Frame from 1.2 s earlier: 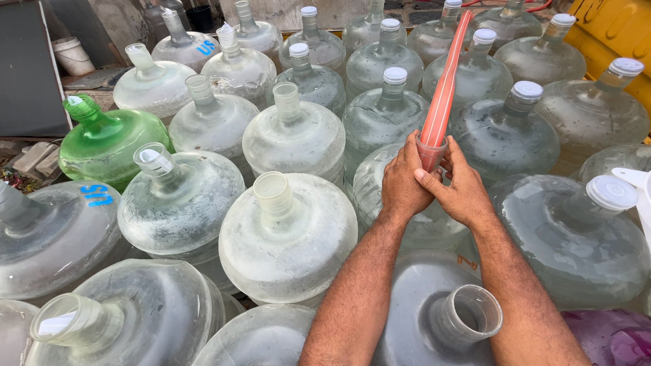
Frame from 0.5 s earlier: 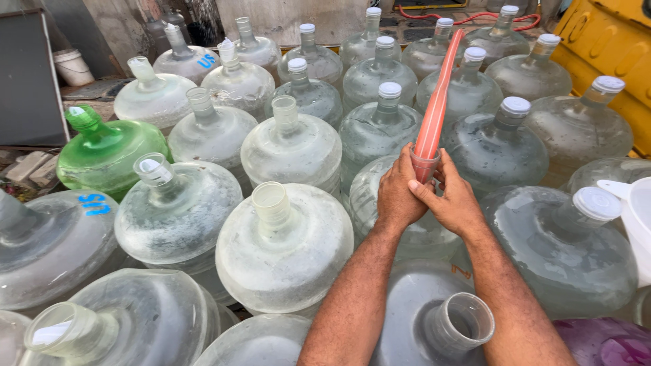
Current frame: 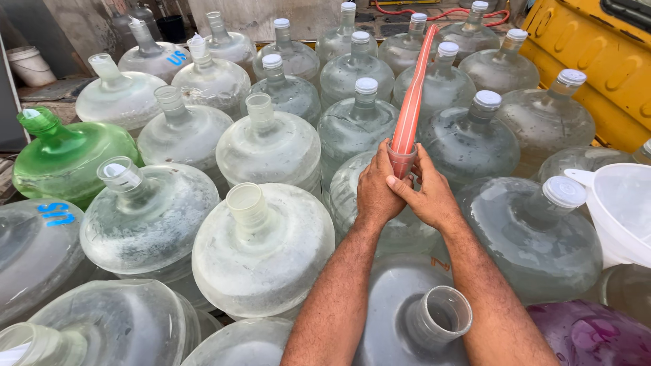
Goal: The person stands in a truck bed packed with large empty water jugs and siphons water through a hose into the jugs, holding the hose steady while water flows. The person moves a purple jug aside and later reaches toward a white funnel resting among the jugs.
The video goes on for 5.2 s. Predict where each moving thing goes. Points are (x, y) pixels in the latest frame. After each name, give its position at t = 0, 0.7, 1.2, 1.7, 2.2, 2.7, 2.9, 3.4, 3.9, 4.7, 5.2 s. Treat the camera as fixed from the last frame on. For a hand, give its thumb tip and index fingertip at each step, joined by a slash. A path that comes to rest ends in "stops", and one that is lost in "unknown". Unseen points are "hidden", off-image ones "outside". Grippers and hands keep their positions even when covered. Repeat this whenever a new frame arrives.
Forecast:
orange striped hose: (409, 115) (409, 114) (409, 114) (409, 114) (409, 114) (409, 112) (409, 112) (411, 109) (411, 110) (409, 114) (435, 55)
left hand: (410, 180)/(385, 140) (409, 179)/(383, 139) (408, 179)/(383, 138) (410, 179)/(383, 139) (409, 180)/(383, 140) (408, 179)/(384, 139) (408, 178)/(383, 141) (411, 175)/(384, 140) (408, 182)/(383, 142) (415, 121)/(374, 107) (444, 68)/(435, 30)
right hand: (389, 180)/(420, 144) (390, 177)/(428, 136) (423, 163)/(483, 122) (423, 171)/(476, 127) (429, 163)/(496, 123) (422, 167)/(486, 121) (416, 169)/(474, 120) (416, 161)/(492, 109) (424, 163)/(499, 116) (630, 92)/(644, 70) outside

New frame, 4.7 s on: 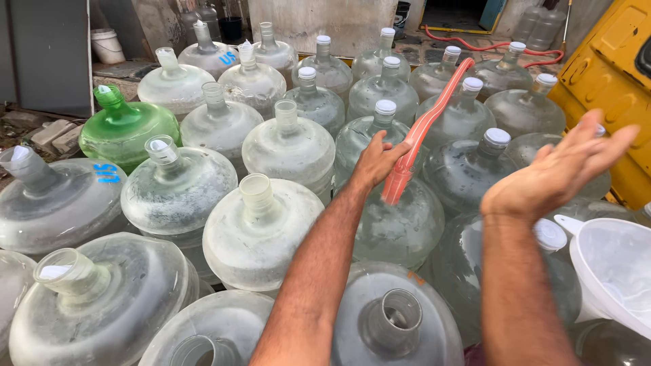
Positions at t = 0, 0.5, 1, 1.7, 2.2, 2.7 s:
orange striped hose: (415, 140) (443, 91) (442, 175) (417, 226) (425, 220) (423, 229)
left hand: (417, 148)/(386, 129) (449, 104)/(447, 69) (447, 196)/(443, 145) (419, 271)/(409, 207) (425, 284)/(414, 215) (402, 279)/(406, 235)
right hand: (599, 153)/(628, 135) outside outside (474, 279)/(488, 236) (433, 238)/(440, 216) (406, 288)/(415, 239)

